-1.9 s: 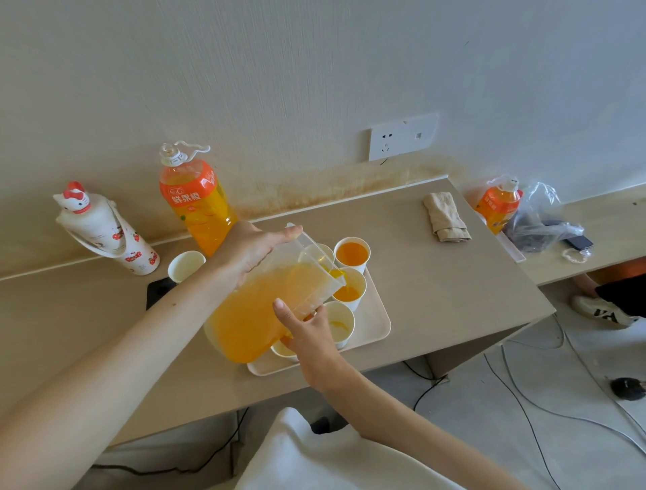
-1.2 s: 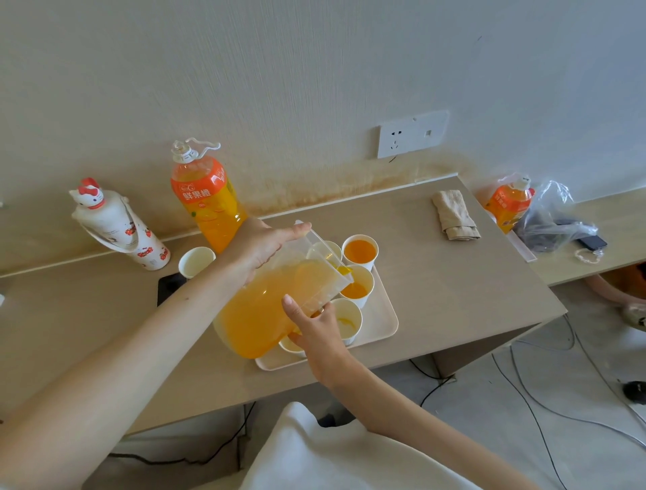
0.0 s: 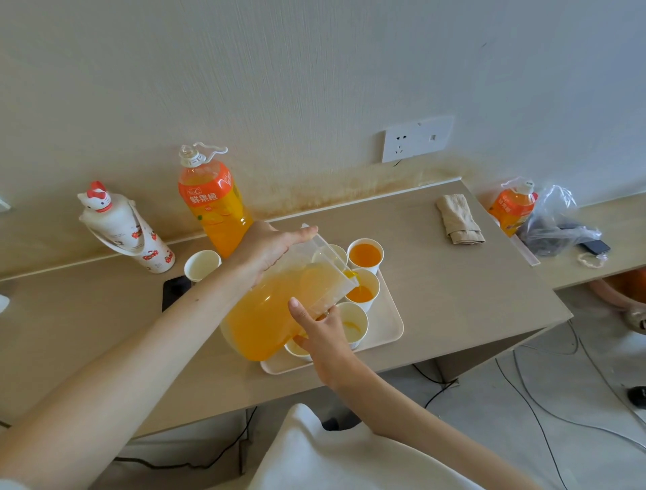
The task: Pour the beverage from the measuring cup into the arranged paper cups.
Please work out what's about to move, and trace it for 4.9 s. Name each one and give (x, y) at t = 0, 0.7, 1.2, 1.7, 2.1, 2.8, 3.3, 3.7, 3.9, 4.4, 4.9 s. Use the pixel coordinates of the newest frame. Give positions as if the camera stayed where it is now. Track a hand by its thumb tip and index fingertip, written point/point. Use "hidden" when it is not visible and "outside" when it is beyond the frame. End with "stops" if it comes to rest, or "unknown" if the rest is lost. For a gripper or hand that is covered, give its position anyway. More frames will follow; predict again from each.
left hand: (319, 222)/(295, 250) (320, 221)/(285, 242) (319, 218)/(288, 240) (317, 218)/(285, 239) (318, 217)/(302, 244) (320, 218)/(285, 236) (316, 215)/(297, 246) (315, 216)/(285, 237) (319, 217)/(300, 233) (320, 216)/(289, 234) (321, 216)/(288, 233)

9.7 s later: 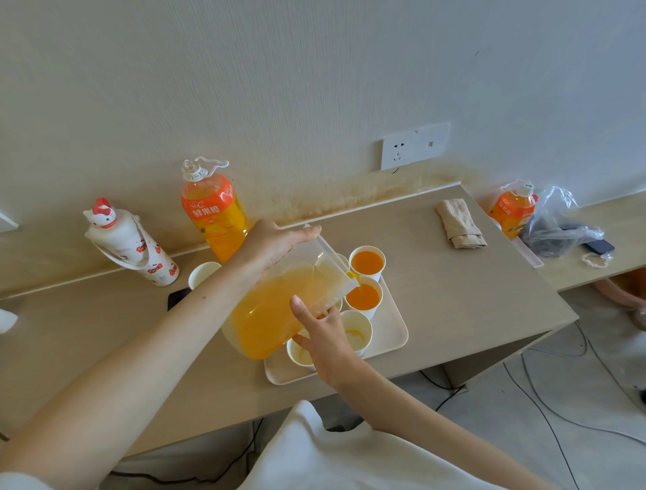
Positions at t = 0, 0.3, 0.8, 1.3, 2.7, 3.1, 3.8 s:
left hand: (325, 224)/(289, 240) (325, 223)/(289, 239) (323, 223)/(287, 240) (323, 222)/(288, 238) (324, 221)/(289, 239) (322, 221)/(285, 241) (302, 233)/(259, 255)
right hand: (290, 302)/(307, 294) (289, 302)/(306, 294) (290, 301)/(306, 294) (291, 301)/(306, 293) (292, 300)/(307, 293) (290, 296)/(312, 287) (279, 316)/(307, 299)

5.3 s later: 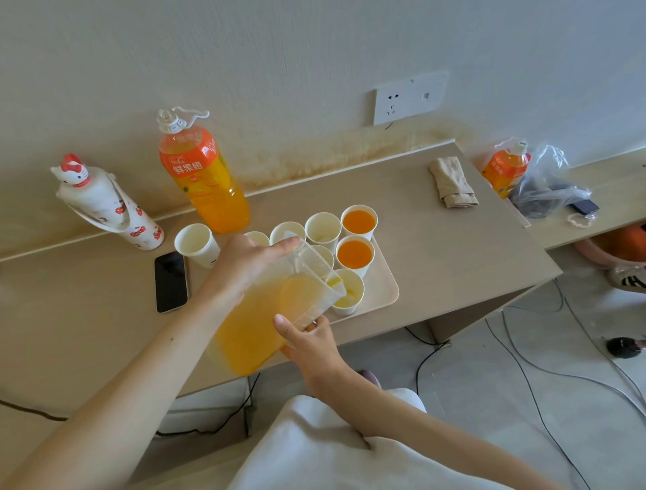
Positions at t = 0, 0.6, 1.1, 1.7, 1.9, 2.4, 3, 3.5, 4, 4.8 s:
left hand: (300, 234)/(257, 252) (303, 232)/(261, 252) (304, 231)/(262, 251) (303, 229)/(263, 252) (303, 231)/(264, 253) (304, 232)/(261, 252) (304, 231)/(263, 256) (306, 231)/(270, 256) (306, 230)/(267, 254) (304, 230)/(264, 255)

